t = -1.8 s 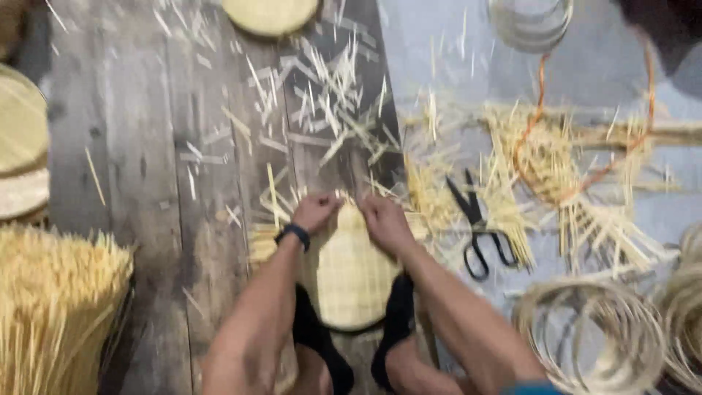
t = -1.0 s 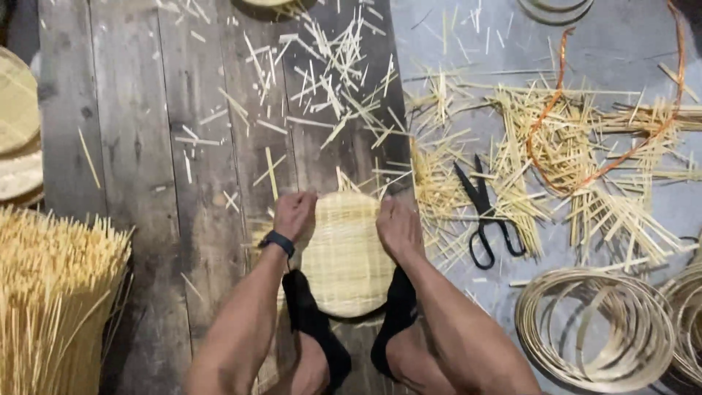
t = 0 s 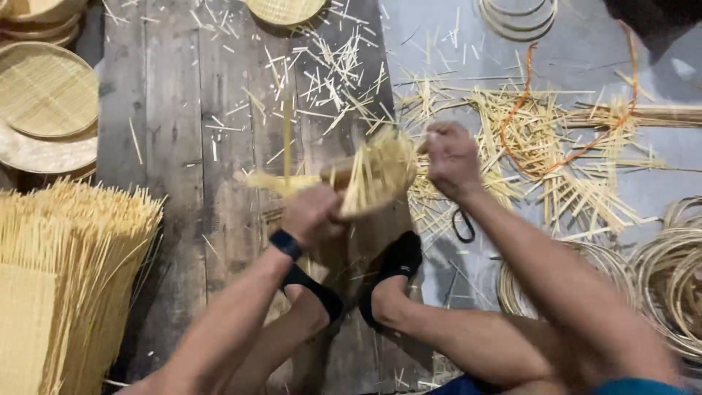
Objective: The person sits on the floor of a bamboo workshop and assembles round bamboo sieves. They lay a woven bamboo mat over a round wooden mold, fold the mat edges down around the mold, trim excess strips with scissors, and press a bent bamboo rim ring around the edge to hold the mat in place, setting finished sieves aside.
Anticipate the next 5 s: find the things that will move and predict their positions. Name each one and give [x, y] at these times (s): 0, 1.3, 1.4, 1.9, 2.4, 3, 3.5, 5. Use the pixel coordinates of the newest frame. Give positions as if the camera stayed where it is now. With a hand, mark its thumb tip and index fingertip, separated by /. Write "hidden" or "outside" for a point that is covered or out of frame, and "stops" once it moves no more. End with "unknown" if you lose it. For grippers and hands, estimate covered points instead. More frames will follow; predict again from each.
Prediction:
round woven bamboo sieve: [371, 181] [357, 216] [355, 213] [365, 225] stops
round wooden mold: [346, 176] [360, 216] [357, 211] [364, 223] stops
black scissors: [463, 214] [475, 212] [476, 217] [446, 235] [437, 206] [431, 202] stops
left hand: [347, 224]/[335, 209] [382, 225]/[371, 184] [379, 220]/[363, 183] [385, 218]/[342, 198] [388, 224]/[349, 194] [384, 237]/[363, 192] [382, 239]/[374, 196] [390, 253]/[390, 218]
right hand: [429, 140]/[424, 156] [476, 240]/[491, 228] [472, 249]/[482, 246] [442, 252]/[465, 245] [443, 223]/[458, 214] [446, 214]/[458, 207] stops

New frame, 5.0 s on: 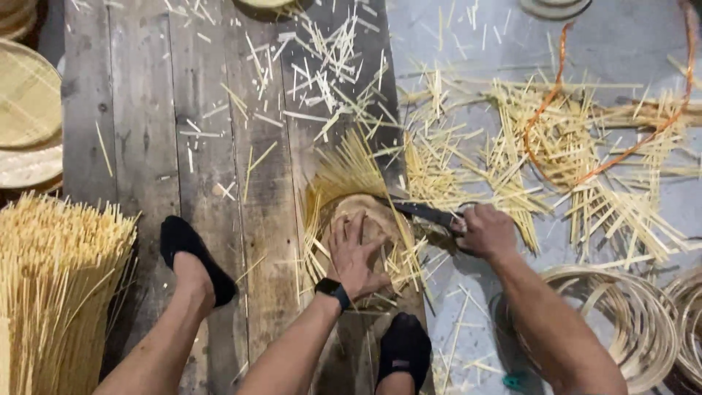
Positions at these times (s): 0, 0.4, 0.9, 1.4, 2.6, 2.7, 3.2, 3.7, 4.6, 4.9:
round woven bamboo sieve: [360, 244] [364, 249] [362, 250] [361, 255] [364, 256] [364, 256] [364, 260] [363, 261] [379, 263] [380, 263]
round wooden mold: [362, 244] [366, 249] [365, 249] [363, 255] [364, 256] [364, 256] [366, 260] [365, 261] [381, 264] [382, 264]
black scissors: [437, 216] [426, 218] [430, 218] [429, 219] [397, 205] [397, 208] [396, 210] [490, 172] [476, 225] [476, 225]
bunch of bamboo strip offcuts: hidden hidden hidden [427, 175] [419, 182] [425, 187] [426, 184] [498, 162] [508, 153] [508, 153]
left hand: [388, 278]/[389, 238] [384, 267]/[361, 225] [382, 274]/[365, 220] [372, 279]/[370, 223] [371, 267]/[384, 237] [369, 257]/[388, 242] [367, 290]/[390, 257] [385, 285]/[392, 252] [387, 204]/[376, 210] [390, 205]/[380, 209]
right hand: [456, 225]/[467, 218] [447, 227]/[457, 221] [448, 230]/[468, 225] [454, 235]/[467, 225] [435, 223]/[442, 213] [441, 228]/[449, 215] [437, 223]/[444, 204] [489, 195]/[508, 190] [413, 226]/[416, 224] [414, 227]/[417, 225]

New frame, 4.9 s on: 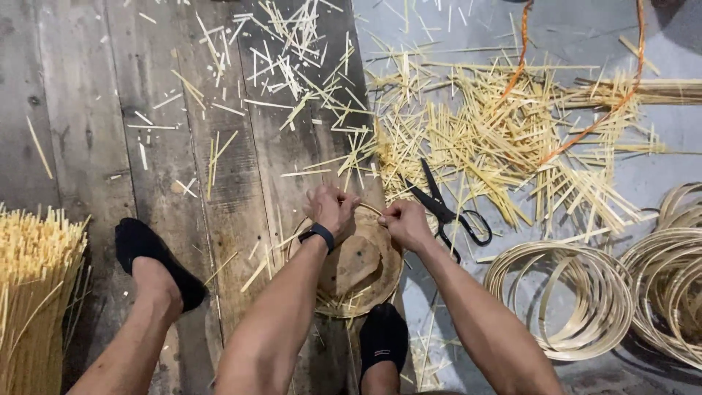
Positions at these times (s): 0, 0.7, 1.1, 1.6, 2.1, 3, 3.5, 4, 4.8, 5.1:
round woven bamboo sieve: [349, 259] [324, 282] [320, 278] [319, 269] [318, 273] [326, 281] [258, 235] outside stops
round wooden mold: [351, 260] [340, 244] [345, 248] [344, 226] [343, 228] [340, 246] [374, 240] [375, 270] [311, 230] [305, 227]
left hand: [356, 198]/[346, 203] [289, 239]/[282, 238] [298, 271]/[302, 265] [315, 272]/[316, 262] [309, 266]/[315, 267] [278, 215]/[286, 218] [237, 229]/[241, 230] [284, 206]/[292, 216] [164, 251]/[162, 231] [161, 249]/[159, 228]
right hand: [382, 219]/[385, 218] [393, 237]/[394, 237] [388, 276]/[387, 278] [379, 266]/[375, 269] [366, 268]/[385, 255] [321, 280]/[335, 212] [372, 287]/[400, 202] [373, 289]/[381, 218] [371, 248]/[370, 251] [359, 246]/[361, 246]

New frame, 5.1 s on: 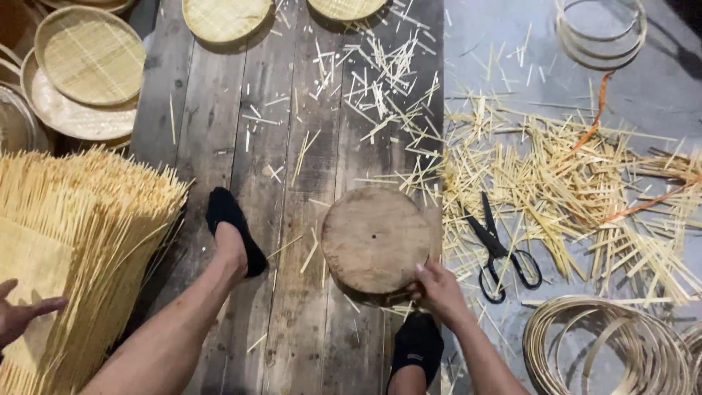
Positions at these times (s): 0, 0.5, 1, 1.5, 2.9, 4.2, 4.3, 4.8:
square woven bamboo mat: [27, 263] [43, 263] [53, 271] [364, 242] [378, 234] [387, 243] [384, 233] [385, 235]
left hand: [271, 223]/[272, 207] [272, 233]/[276, 217] [288, 246]/[295, 228] [361, 309]/[372, 291] [378, 275]/[390, 254] [383, 296]/[396, 255] stops
right hand: [421, 268]/[422, 270] [397, 276]/[392, 285] [424, 265]/[419, 268] [437, 255]/[436, 248] [504, 272]/[537, 263] [634, 388]/[677, 382] [610, 372]/[651, 369] [568, 393]/[580, 382]

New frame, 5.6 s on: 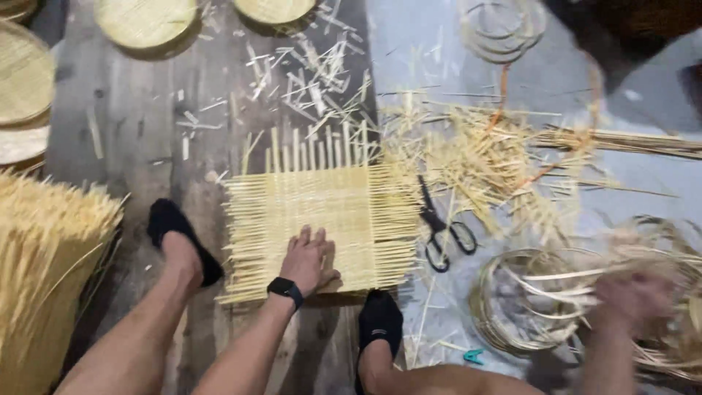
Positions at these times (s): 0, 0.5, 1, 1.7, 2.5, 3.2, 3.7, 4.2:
square woven bamboo mat: [321, 228] [307, 237] stops
bamboo rim ring: [587, 283] [375, 226] [350, 229] [331, 257] [315, 243] [314, 208] [305, 232] [306, 227]
tangled bamboo rings: [620, 274] [529, 231] stops
left hand: [338, 273]/[334, 240] [291, 192]/[312, 188] [293, 163]/[310, 184] [269, 176]/[272, 210] [251, 166]/[250, 190] [223, 177]/[239, 190] [248, 231]/[244, 227] [251, 229]/[247, 227]
right hand: [595, 260]/[582, 267] [465, 175]/[446, 174] [354, 142]/[361, 123] [325, 165]/[357, 161] [388, 172]/[387, 202] [388, 170]/[379, 189] [356, 218]/[362, 213] [357, 218]/[362, 213]

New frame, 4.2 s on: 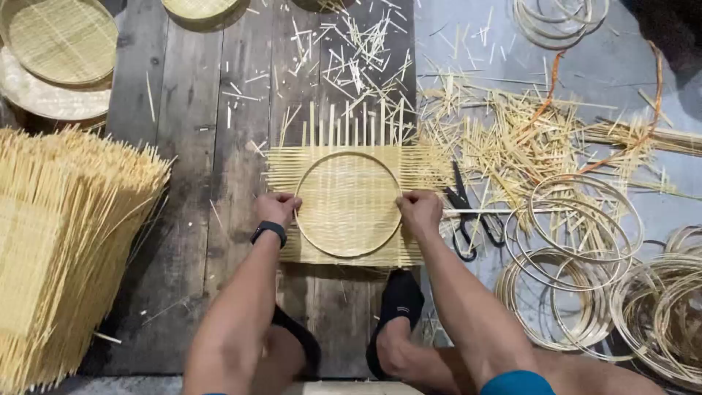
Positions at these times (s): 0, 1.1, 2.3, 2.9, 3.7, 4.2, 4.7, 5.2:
square woven bamboo mat: [348, 205] [361, 191] [363, 168] [355, 184] [351, 201] [379, 126] [361, 161] [366, 137]
bamboo rim ring: [348, 204] [356, 204] [361, 191] [355, 200] [352, 212] [373, 147] [363, 175] [367, 156]
left hand: [297, 202]/[293, 200] [330, 170]/[325, 163] [361, 140]/[357, 147] [356, 147]/[347, 161] [327, 157]/[323, 167] [368, 140]/[349, 137] [355, 193]/[339, 170] [387, 173]/[382, 138]
right hand: [398, 199]/[403, 196] [365, 211]/[382, 185] [372, 138]/[373, 139] [381, 151]/[386, 160] [384, 150]/[385, 170] [469, 150]/[479, 162] [413, 141]/[418, 145] [474, 199]/[486, 191]

